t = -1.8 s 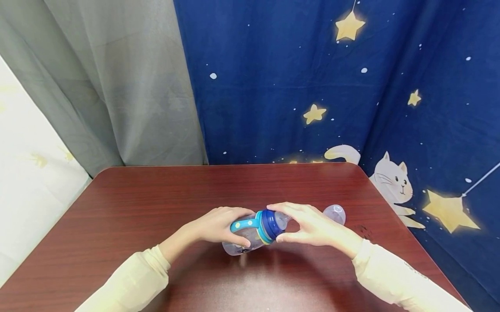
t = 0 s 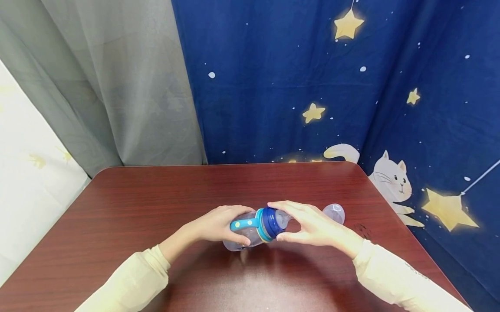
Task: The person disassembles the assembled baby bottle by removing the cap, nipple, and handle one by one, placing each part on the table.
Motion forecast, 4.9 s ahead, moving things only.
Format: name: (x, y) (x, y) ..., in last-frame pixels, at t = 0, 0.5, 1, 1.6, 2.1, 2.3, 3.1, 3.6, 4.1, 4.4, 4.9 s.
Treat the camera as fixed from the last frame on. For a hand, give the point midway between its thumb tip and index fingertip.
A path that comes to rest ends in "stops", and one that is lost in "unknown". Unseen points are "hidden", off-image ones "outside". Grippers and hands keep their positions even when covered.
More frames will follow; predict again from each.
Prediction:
dark blue nipple ring with straw: (274, 221) (274, 222) (274, 223) (276, 224) (275, 223) (275, 224) (277, 225) (276, 226) (275, 226) (278, 226) (284, 219)

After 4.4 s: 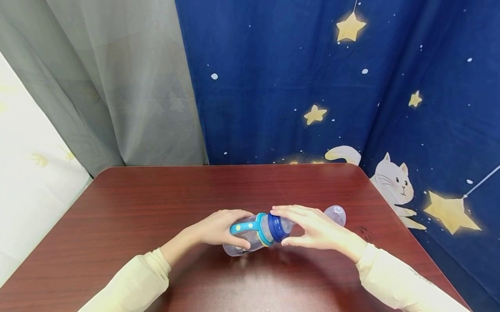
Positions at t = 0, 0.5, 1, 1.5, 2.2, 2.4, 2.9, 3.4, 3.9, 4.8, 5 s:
dark blue nipple ring with straw: (280, 227) (286, 220) (295, 212) (302, 202) (317, 194) (322, 196) (323, 210) (330, 218) (335, 231) (335, 240) (336, 241)
right hand: (273, 230) (279, 223) (288, 215) (296, 207) (311, 198) (316, 200) (317, 211) (324, 219) (328, 233) (326, 242) (326, 242)

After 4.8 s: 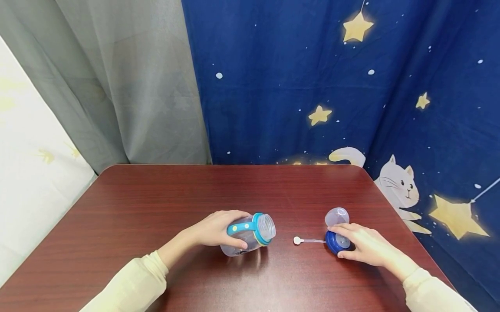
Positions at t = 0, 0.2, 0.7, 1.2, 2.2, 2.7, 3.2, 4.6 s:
right hand: (329, 244) (329, 244) (328, 244) (328, 242) (329, 235) (330, 222) (326, 210) (284, 222)

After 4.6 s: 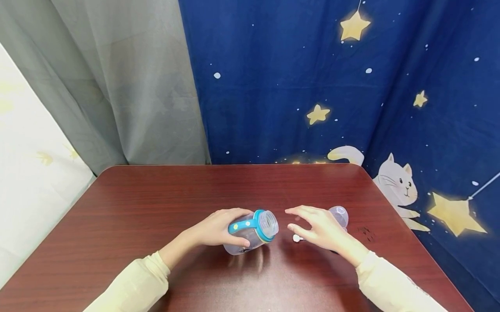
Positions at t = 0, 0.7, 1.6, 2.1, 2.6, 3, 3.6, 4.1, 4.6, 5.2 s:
turquoise and yellow bottle handle: (255, 224) (257, 225) (257, 224) (257, 224) (257, 225) (259, 223) (266, 220) (271, 219) (276, 216) (282, 211)
right hand: (283, 221) (272, 226) (270, 232) (270, 233) (270, 233) (272, 232) (279, 228) (284, 228) (289, 226) (296, 221)

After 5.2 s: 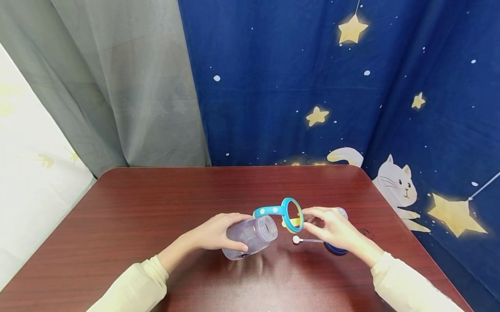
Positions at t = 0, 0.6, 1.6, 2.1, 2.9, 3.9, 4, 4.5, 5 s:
turquoise and yellow bottle handle: (283, 212) (286, 205) (287, 185) (284, 182) (285, 181) (284, 176) (282, 176) (278, 177) (275, 177)
right hand: (297, 223) (302, 217) (300, 202) (296, 199) (297, 197) (296, 193) (294, 193) (288, 192) (286, 192)

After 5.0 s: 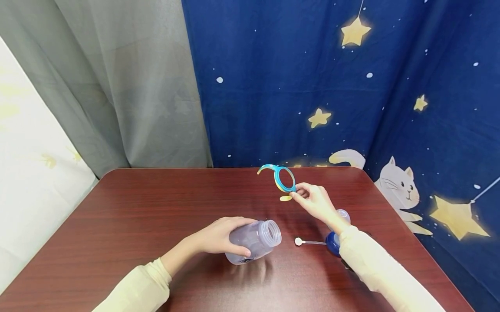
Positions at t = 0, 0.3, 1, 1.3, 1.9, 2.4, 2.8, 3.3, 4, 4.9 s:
turquoise and yellow bottle handle: (277, 179) (277, 179) (277, 183) (278, 184) (280, 186) (283, 188) (286, 191) stops
right hand: (288, 193) (287, 193) (286, 196) (286, 198) (287, 201) (287, 201) (288, 204) (289, 205) (290, 202) (295, 197)

